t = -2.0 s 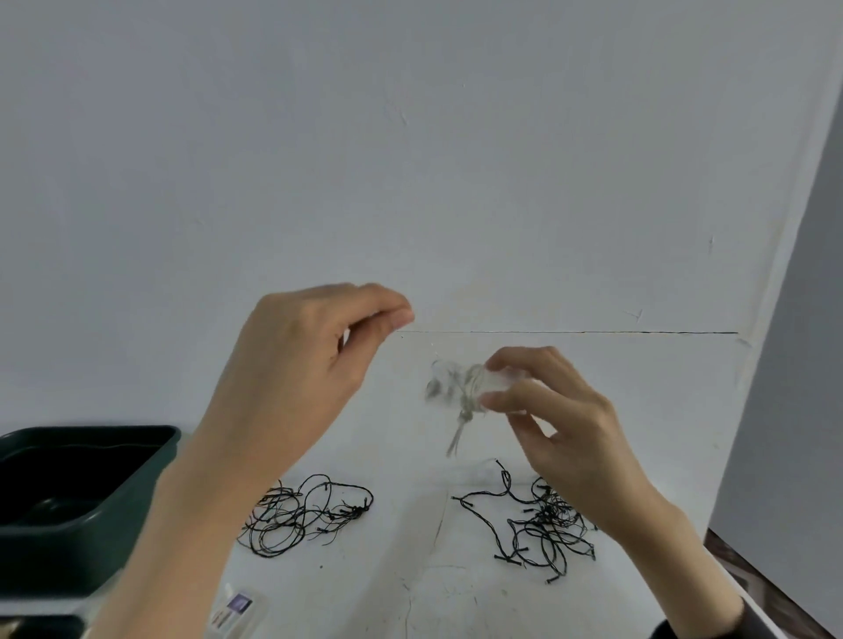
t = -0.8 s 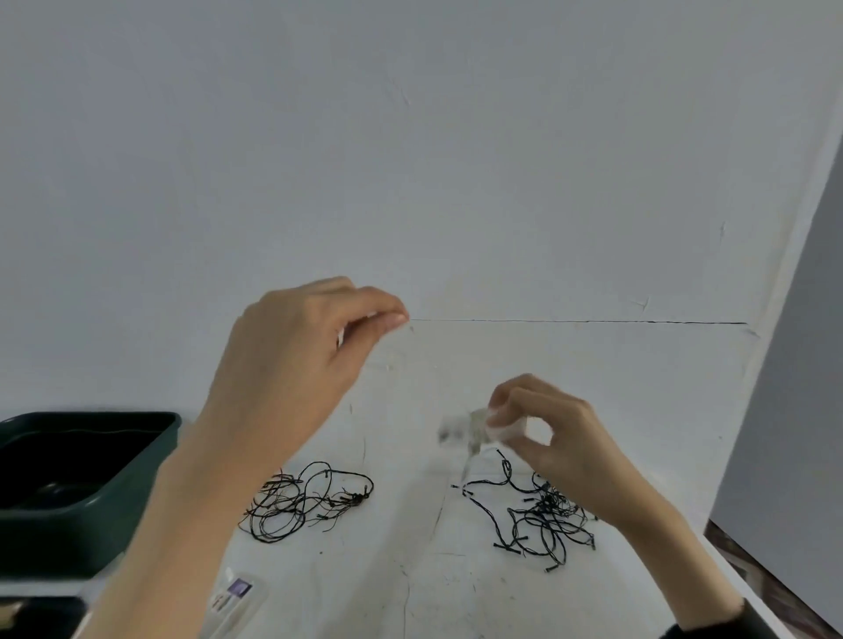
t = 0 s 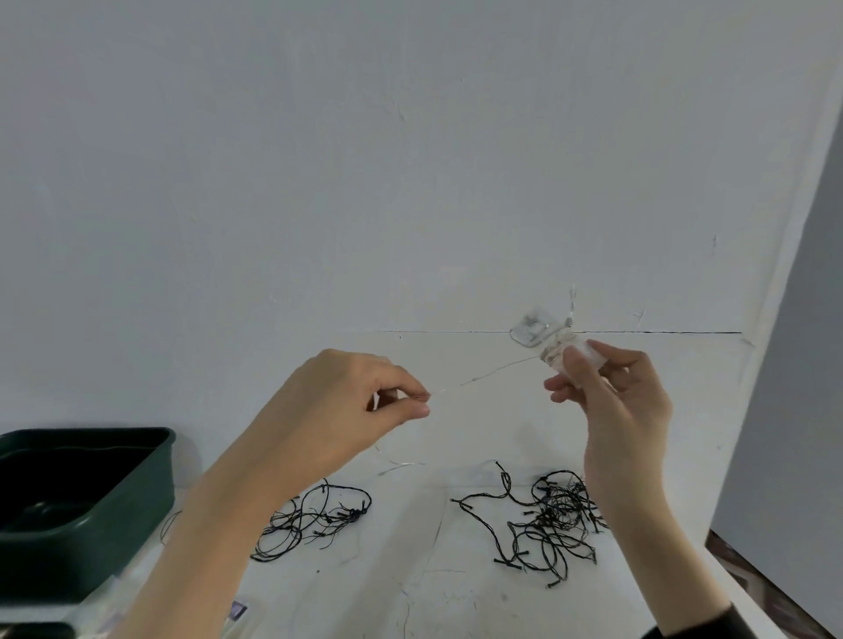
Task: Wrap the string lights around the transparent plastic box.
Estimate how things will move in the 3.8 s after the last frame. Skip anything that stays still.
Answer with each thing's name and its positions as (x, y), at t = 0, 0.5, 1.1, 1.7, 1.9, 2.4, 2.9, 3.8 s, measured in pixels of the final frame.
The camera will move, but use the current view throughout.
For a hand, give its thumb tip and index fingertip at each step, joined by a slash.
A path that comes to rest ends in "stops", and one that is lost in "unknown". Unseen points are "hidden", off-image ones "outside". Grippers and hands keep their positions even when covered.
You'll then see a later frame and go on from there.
string lights with clear battery box: (556, 343) (480, 418) (516, 346) (514, 388) (470, 520) (552, 380) (520, 386) (500, 411)
left hand: (433, 400)/(435, 404) (436, 312)/(434, 315) (488, 401)/(505, 400) (436, 375)/(440, 383) (425, 367)/(426, 371) (457, 483)/(463, 482) (398, 476)/(407, 464) (492, 499)/(503, 494)
right hand: (574, 355)/(590, 351) (496, 428)/(496, 406) (557, 371)/(551, 345) (531, 388)/(509, 384) (495, 510)/(487, 478) (576, 396)/(549, 384) (530, 402)/(535, 390) (539, 447)/(551, 418)

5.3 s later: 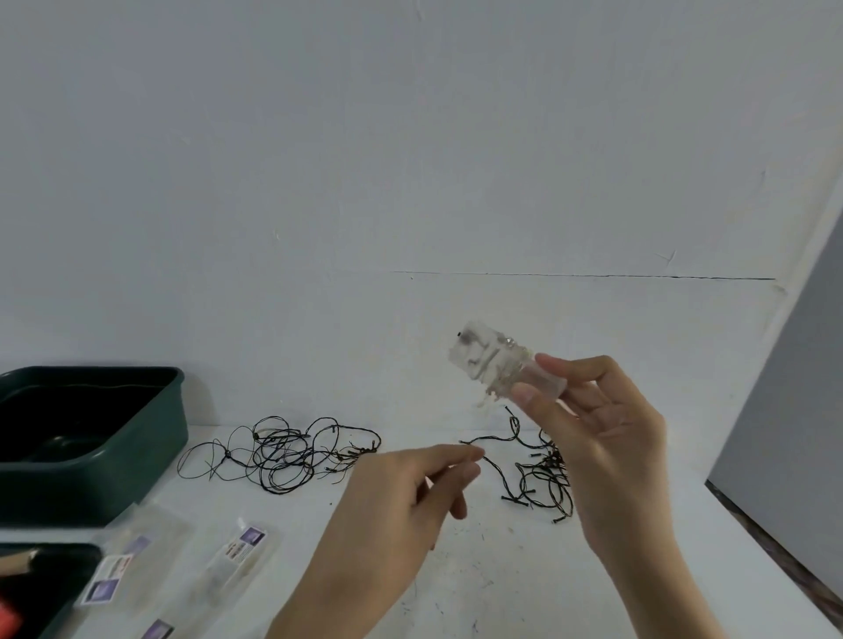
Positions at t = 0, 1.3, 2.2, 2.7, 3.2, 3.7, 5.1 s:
string lights with clear battery box: (506, 366) (477, 442) (401, 631) (441, 536) (431, 535) (363, 562) (320, 510)
clear plastic bag with purple label: (136, 560) (136, 560) (136, 560) (136, 560) (136, 560) (136, 560) (222, 533)
left hand: (481, 463)/(506, 459) (442, 530)/(462, 543) (402, 569)/(419, 554) (431, 565)/(447, 573) (424, 543)/(465, 543) (355, 562)/(393, 569) (270, 524)/(217, 490)
right hand: (514, 394)/(537, 375) (487, 461)/(506, 446) outside/(433, 615) (446, 557)/(468, 553) (461, 572)/(450, 560) (373, 567)/(365, 543) (330, 534)/(328, 524)

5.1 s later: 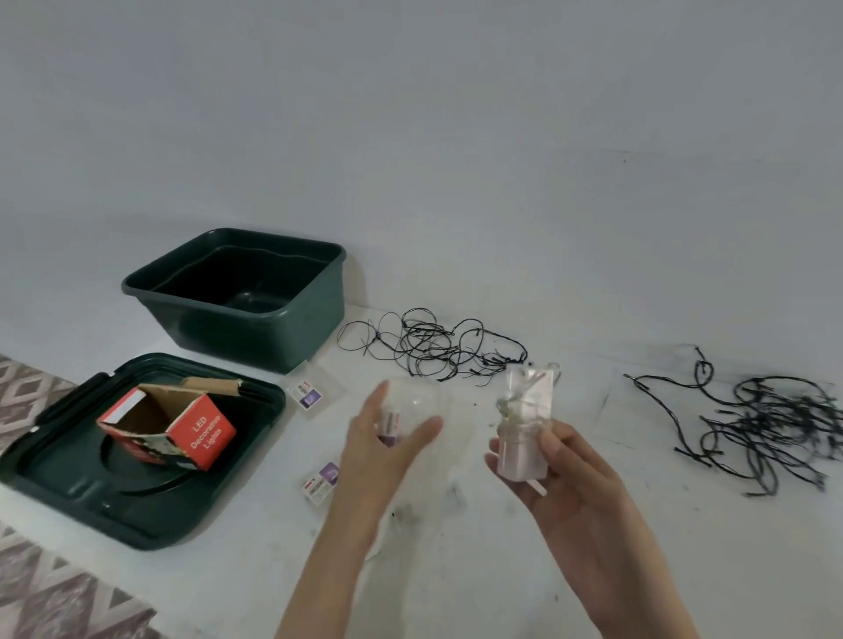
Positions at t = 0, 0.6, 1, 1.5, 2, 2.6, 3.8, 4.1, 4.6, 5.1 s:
string lights with clear battery box: (526, 422) (721, 450) (799, 494) (815, 540) (724, 519) (689, 518) (661, 513) (634, 494) (647, 508) (643, 501)
clear plastic bag with purple label: (414, 415) (600, 488) (735, 533) outside outside outside (809, 605) (745, 554) (789, 601) (768, 574)
left hand: (447, 415)/(391, 368) (569, 457)/(563, 407) (648, 475)/(609, 390) (716, 490)/(680, 393) (684, 488)/(675, 415) (679, 483)/(664, 411) (670, 481)/(657, 420) (636, 454)/(655, 431) (653, 471)/(657, 433) (673, 475)/(629, 402)
right hand: (555, 456)/(522, 436) (793, 517)/(695, 452) outside/(802, 486) (814, 638)/(817, 570) (781, 597)/(722, 522) (788, 621)/(680, 517) (764, 552)/(703, 438) outside/(825, 520) outside/(738, 467) (764, 537)/(760, 505)

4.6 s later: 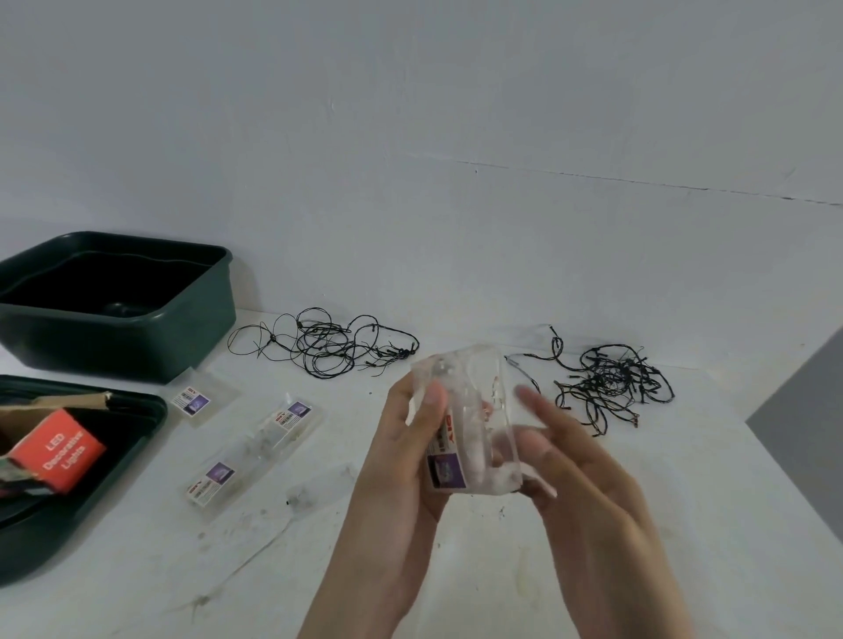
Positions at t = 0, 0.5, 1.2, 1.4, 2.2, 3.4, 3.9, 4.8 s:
string lights with clear battery box: (449, 419) (452, 418) (440, 406) (441, 407) (420, 398) (211, 437) (191, 446) (199, 443)
clear plastic bag with purple label: (464, 419) (465, 415) (449, 407) (449, 409) (424, 397) (219, 433) (196, 442) (202, 441)
string lights with clear battery box: (320, 489) (320, 489) (320, 489) (320, 489) (320, 489) (320, 489) (320, 489) (404, 418)
left hand: (446, 388)/(469, 371) (462, 390)/(443, 348) (439, 378)/(423, 343) (443, 386)/(427, 351) (430, 387)/(400, 357) (241, 443)/(208, 402) (203, 446)/(178, 420) (297, 445)/(317, 441)
right hand: (530, 480)/(516, 385) (530, 430)/(525, 407) (517, 456)/(487, 391) (505, 437)/(493, 396) (405, 441)/(463, 344) (274, 483)/(264, 372) (325, 474)/(302, 431) (395, 443)/(392, 407)

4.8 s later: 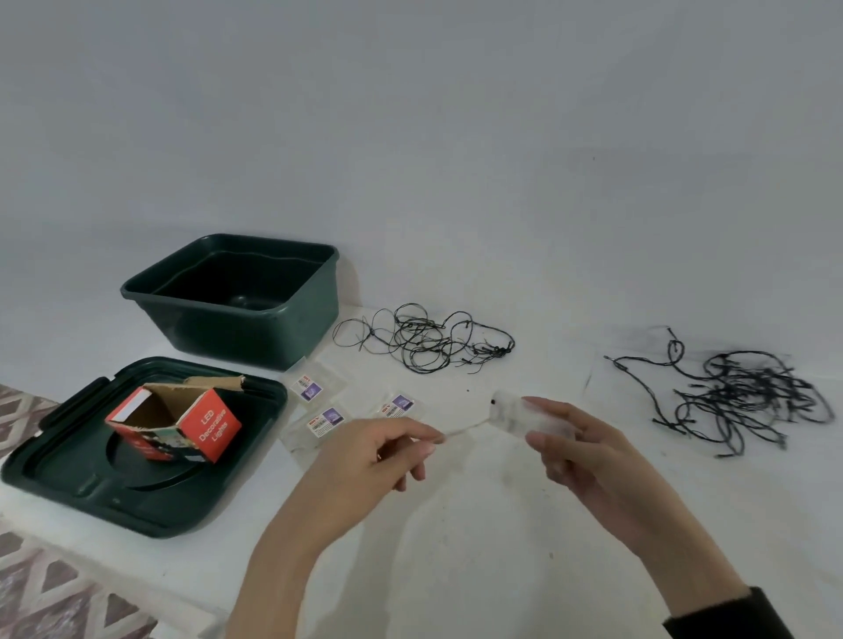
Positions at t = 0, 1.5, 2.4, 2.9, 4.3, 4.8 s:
string lights with clear battery box: (532, 420) (673, 298) (637, 376) (692, 353) (685, 397) (697, 361)
left hand: (427, 438)/(448, 436) (637, 321)/(669, 344) (692, 327)/(660, 348) (668, 397)/(678, 419) (652, 403)/(673, 428) (687, 451)/(671, 409)
right hand: (528, 445)/(517, 407) (732, 319)/(702, 282) (640, 389)/(632, 364) (788, 390)/(679, 340) (814, 452)/(741, 391) (738, 383)/(732, 352)

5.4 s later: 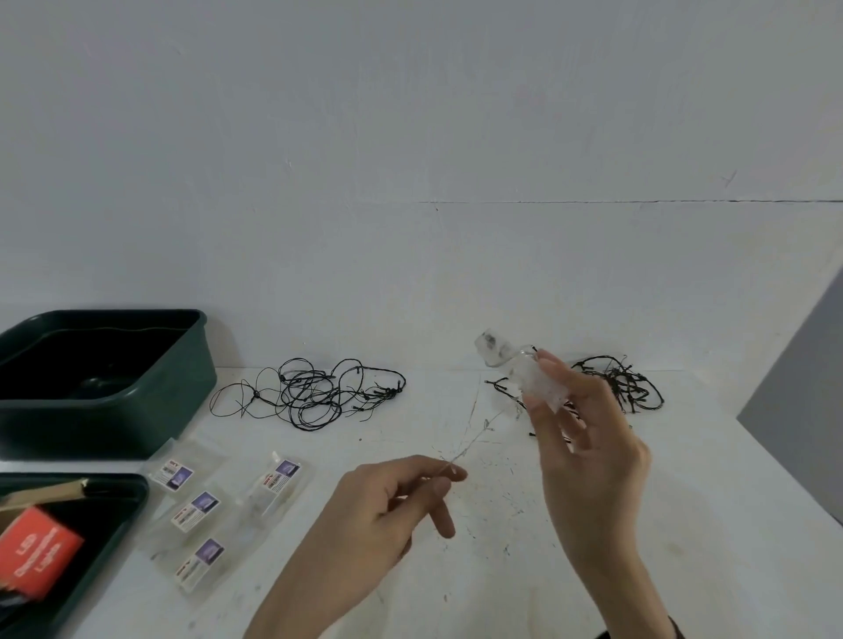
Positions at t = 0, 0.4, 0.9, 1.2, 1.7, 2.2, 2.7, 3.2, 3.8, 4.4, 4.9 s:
string lights with clear battery box: (522, 370) (446, 467) (481, 441) (491, 439) (560, 399) (493, 466) (456, 497) (511, 428) (451, 523) (465, 523) (496, 453)
left hand: (446, 472)/(473, 475) (425, 409)/(429, 407) (451, 468)/(474, 489) (489, 496)/(500, 481) (471, 544)/(502, 552) (464, 453)/(470, 463) (422, 454)/(441, 466) (477, 534)/(508, 541) (445, 427)/(454, 442) (471, 492)/(485, 486) (492, 542)/(520, 529)
right hand: (529, 392)/(536, 367) (461, 481)/(449, 455) (520, 478)/(495, 429) (526, 473)/(509, 426) (561, 423)/(583, 395) (486, 474)/(482, 445) (482, 549)/(470, 480) (520, 445)/(531, 417) (477, 540)/(458, 492) (492, 554)/(484, 495) (520, 472)/(532, 444)

